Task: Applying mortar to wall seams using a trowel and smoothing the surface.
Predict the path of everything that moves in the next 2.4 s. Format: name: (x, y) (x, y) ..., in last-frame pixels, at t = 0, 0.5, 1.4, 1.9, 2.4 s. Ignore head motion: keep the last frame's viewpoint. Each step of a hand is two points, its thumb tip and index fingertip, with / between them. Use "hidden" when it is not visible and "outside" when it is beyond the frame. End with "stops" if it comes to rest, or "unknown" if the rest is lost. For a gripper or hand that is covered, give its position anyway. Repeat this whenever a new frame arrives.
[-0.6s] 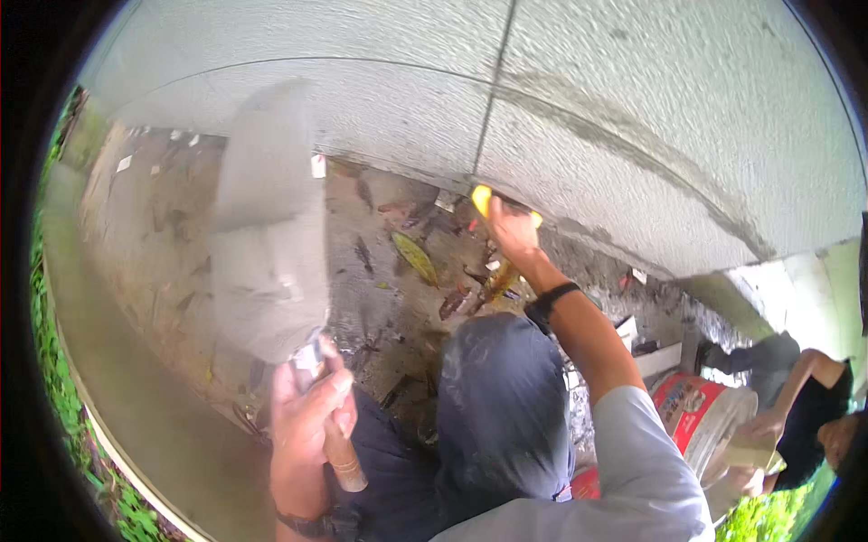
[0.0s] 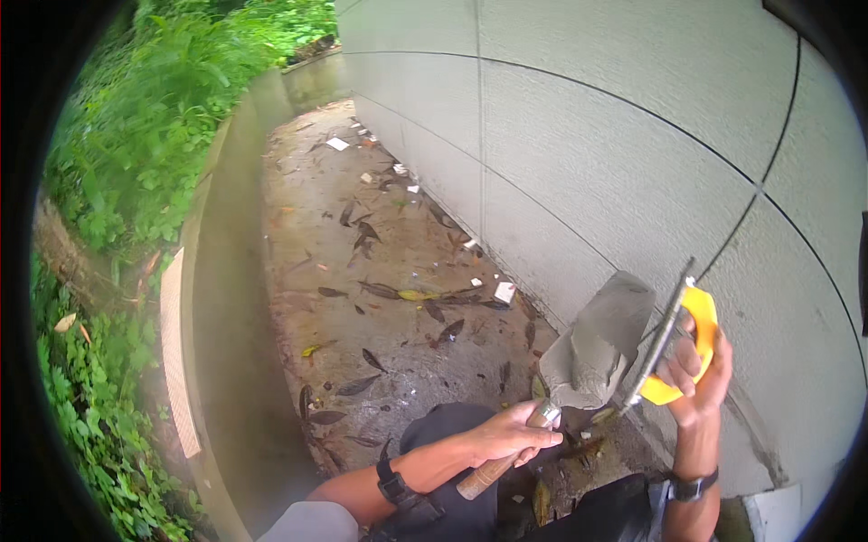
wooden-handled metal trowel: (586, 363) (591, 358) (632, 371) (509, 362) (528, 357)
yellow-handled grout float: (674, 339) (673, 412) (807, 282) (734, 233) (774, 164)
left hand: (560, 438)/(555, 427) (568, 433)/(563, 423) (594, 463)/(592, 451) (507, 434)/(498, 421) (519, 426)/(512, 415)
right hand: (722, 325)/(690, 321) (700, 395)/(673, 402) (781, 321)/(800, 299) (704, 231)/(718, 235) (752, 159)/(759, 169)

